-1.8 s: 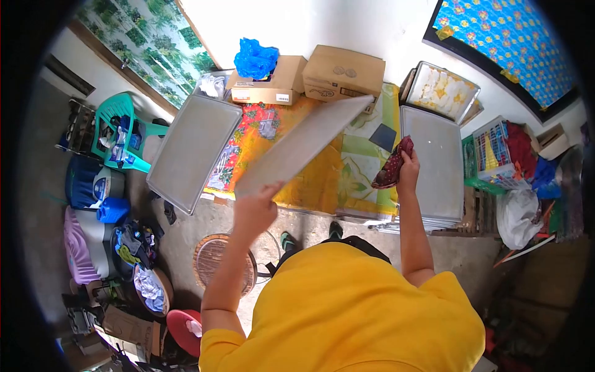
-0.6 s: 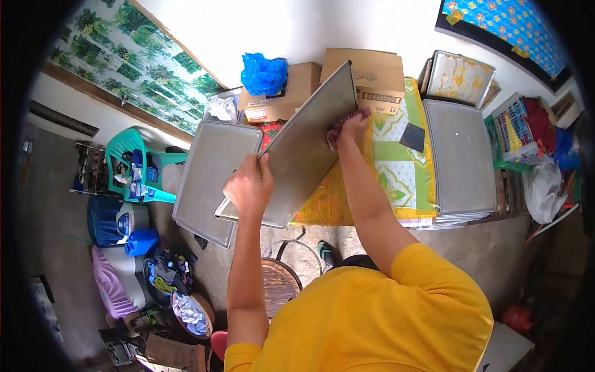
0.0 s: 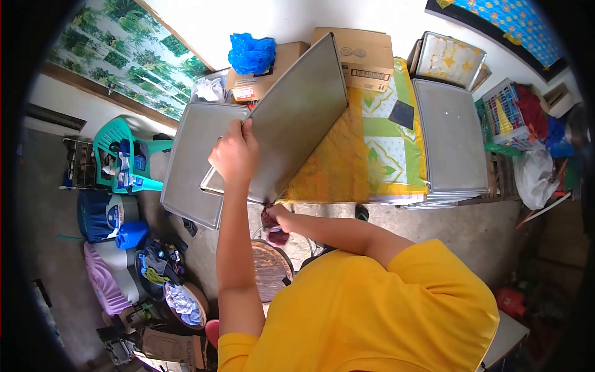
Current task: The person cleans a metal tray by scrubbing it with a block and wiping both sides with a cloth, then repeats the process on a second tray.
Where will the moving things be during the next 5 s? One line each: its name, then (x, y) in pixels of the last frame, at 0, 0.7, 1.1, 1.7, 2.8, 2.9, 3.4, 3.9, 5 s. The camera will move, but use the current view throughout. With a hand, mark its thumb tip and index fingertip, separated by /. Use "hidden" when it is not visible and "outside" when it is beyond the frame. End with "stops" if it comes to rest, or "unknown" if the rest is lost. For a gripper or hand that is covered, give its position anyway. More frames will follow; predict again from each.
large metal baking tray: (284, 126) (302, 124) (293, 125) (292, 128) (276, 150) (275, 148) (279, 155) (283, 146) (301, 125)
dark red patterned cloth: (273, 228) (350, 129) (346, 86) (271, 115) (267, 210) (244, 205) (308, 208) (302, 216) (357, 168)
left hand: (247, 121)/(240, 133) (263, 125)/(249, 136) (260, 124)/(249, 136) (256, 123)/(250, 138) (248, 138)/(245, 143) (248, 136)/(244, 141) (249, 137)/(245, 139) (245, 130)/(239, 128) (254, 143)/(236, 126)
right hand: (266, 210)/(264, 214) (357, 110)/(356, 109) (350, 67)/(351, 62) (272, 144)/(263, 131) (278, 222)/(268, 217) (259, 219)/(244, 213) (290, 222)/(287, 221) (289, 208)/(285, 204) (391, 121)/(415, 117)

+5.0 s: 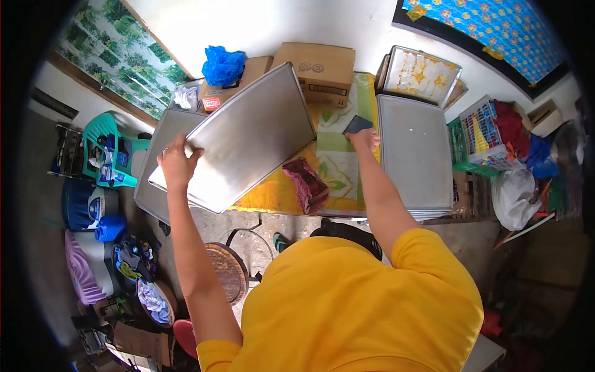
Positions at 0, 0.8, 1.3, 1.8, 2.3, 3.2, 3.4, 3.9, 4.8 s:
large metal baking tray: (244, 138) (238, 136) (235, 132) (234, 130) (233, 129) (227, 126) (224, 127) (223, 129) (216, 141)
dark gray flat scrubbing block: (358, 127) (321, 122) (311, 121) (293, 119) (291, 125) (232, 128) (267, 85) (221, 162) (201, 178)
left hand: (200, 152)/(186, 137) (198, 145)/(186, 132) (195, 145)/(182, 131) (195, 141)/(182, 131) (194, 140)/(182, 132) (192, 142)/(179, 132) stops
right hand: (347, 136)/(374, 133) (309, 129)/(334, 121) (302, 127)/(322, 122) (282, 130)/(304, 124) (282, 134)/(302, 126) (231, 140)/(246, 123) (254, 94)/(277, 88) (224, 173)/(232, 154) (203, 188)/(211, 173)

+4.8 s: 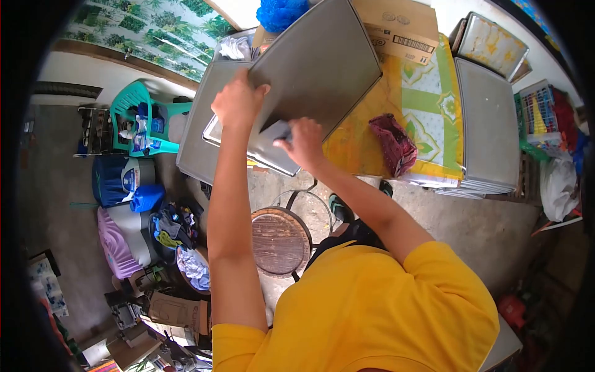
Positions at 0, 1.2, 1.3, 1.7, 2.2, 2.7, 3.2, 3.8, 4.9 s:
dark gray flat scrubbing block: (276, 133) (264, 141) (270, 150) (266, 144) (279, 160) (274, 150) (271, 150) (288, 134) (295, 155)
right hand: (278, 145)/(290, 127) (269, 148)/(275, 135) (277, 152)/(279, 140) (277, 148)/(275, 138) (286, 165)/(287, 153) (277, 157)/(289, 142) (273, 160)/(284, 143) (279, 144)/(302, 129) (293, 160)/(310, 147)

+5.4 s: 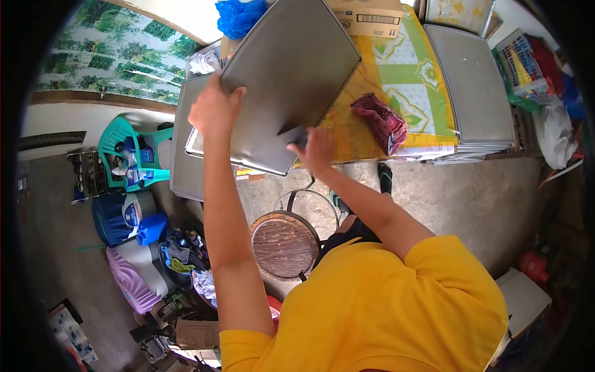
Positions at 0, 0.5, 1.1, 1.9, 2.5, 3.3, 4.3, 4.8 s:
dark red patterned cloth: (380, 122) (380, 122) (380, 122) (380, 122) (380, 122) (380, 122) (270, 72) (336, 40)
dark gray flat scrubbing block: (294, 138) (296, 134) (266, 152) (268, 152) (266, 148) (256, 148) hidden hidden
left hand: (242, 91)/(218, 83) (244, 90)/(218, 83) (242, 91)/(219, 88) (240, 91)/(217, 89) (240, 91)/(218, 89) (243, 92)/(220, 89) (229, 73)/(223, 88) (240, 79)/(228, 92)
right hand: (288, 149)/(303, 133) (290, 145)/(307, 128) (264, 165)/(278, 143) (258, 161)/(272, 133) (256, 160)/(271, 135) (247, 160)/(261, 136) (244, 99)/(240, 78) (337, 17)/(351, 16)

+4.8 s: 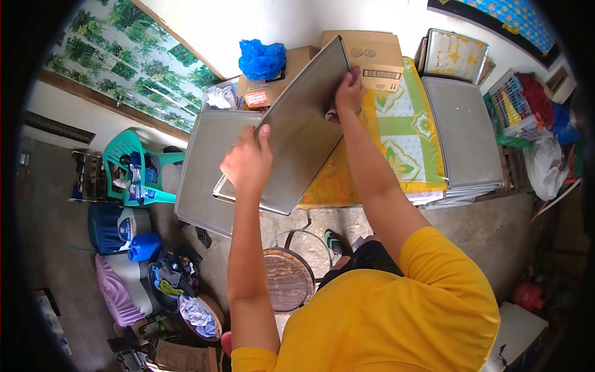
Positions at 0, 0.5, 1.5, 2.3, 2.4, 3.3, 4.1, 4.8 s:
dark red patterned cloth: (344, 95) (303, 205) (293, 235) (257, 183) (240, 188) (346, 66) (334, 164) (258, 188)
left hand: (266, 127)/(253, 135) (254, 125)/(249, 136) (253, 123)/(250, 127) (249, 121)/(250, 126) (248, 121)/(249, 126) (261, 126)/(255, 138) (255, 124)/(251, 135) (259, 128)/(259, 132)
right hand: (348, 74)/(359, 73) (308, 176)/(305, 181) (275, 211)/(276, 214) (249, 202)/(235, 197) (233, 207)/(223, 197) (347, 64)/(346, 47) (335, 142)/(332, 147) (247, 207)/(227, 200)

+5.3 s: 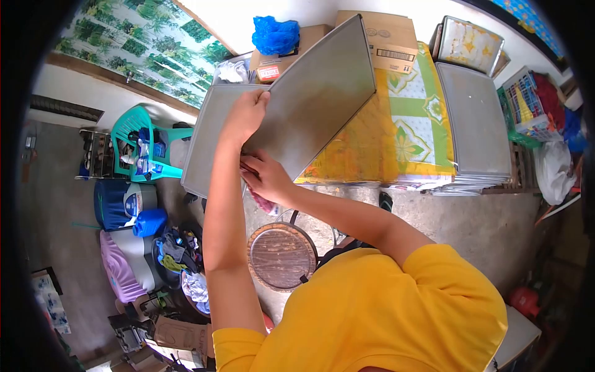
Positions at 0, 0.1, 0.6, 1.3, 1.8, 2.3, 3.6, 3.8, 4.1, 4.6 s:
large metal baking tray: (307, 104) (306, 103) (308, 101) (328, 91) (349, 86) (335, 80) (323, 102) (321, 103) (298, 116) (217, 145)
dark red patterned cloth: (259, 189) (259, 191) (301, 136) (383, 71) (373, 111) (321, 182) (252, 161) (341, 187) (355, 172) (288, 140)
left hand: (267, 93)/(266, 100) (267, 93)/(266, 100) (243, 81)/(264, 94) (282, 100)/(269, 110) (306, 84)/(292, 94) (303, 83)/(288, 93) (315, 84)/(307, 77) (307, 97)/(295, 92) (276, 116)/(268, 112) (213, 170)/(214, 156)
right hand: (246, 176)/(238, 162) (246, 178)/(240, 166) (302, 150)/(298, 134) (391, 51)/(388, 45) (381, 90)/(362, 93) (315, 178)/(310, 183) (264, 171)/(247, 174) (314, 192)/(314, 193) (331, 159)/(322, 159) (275, 127)/(259, 102)

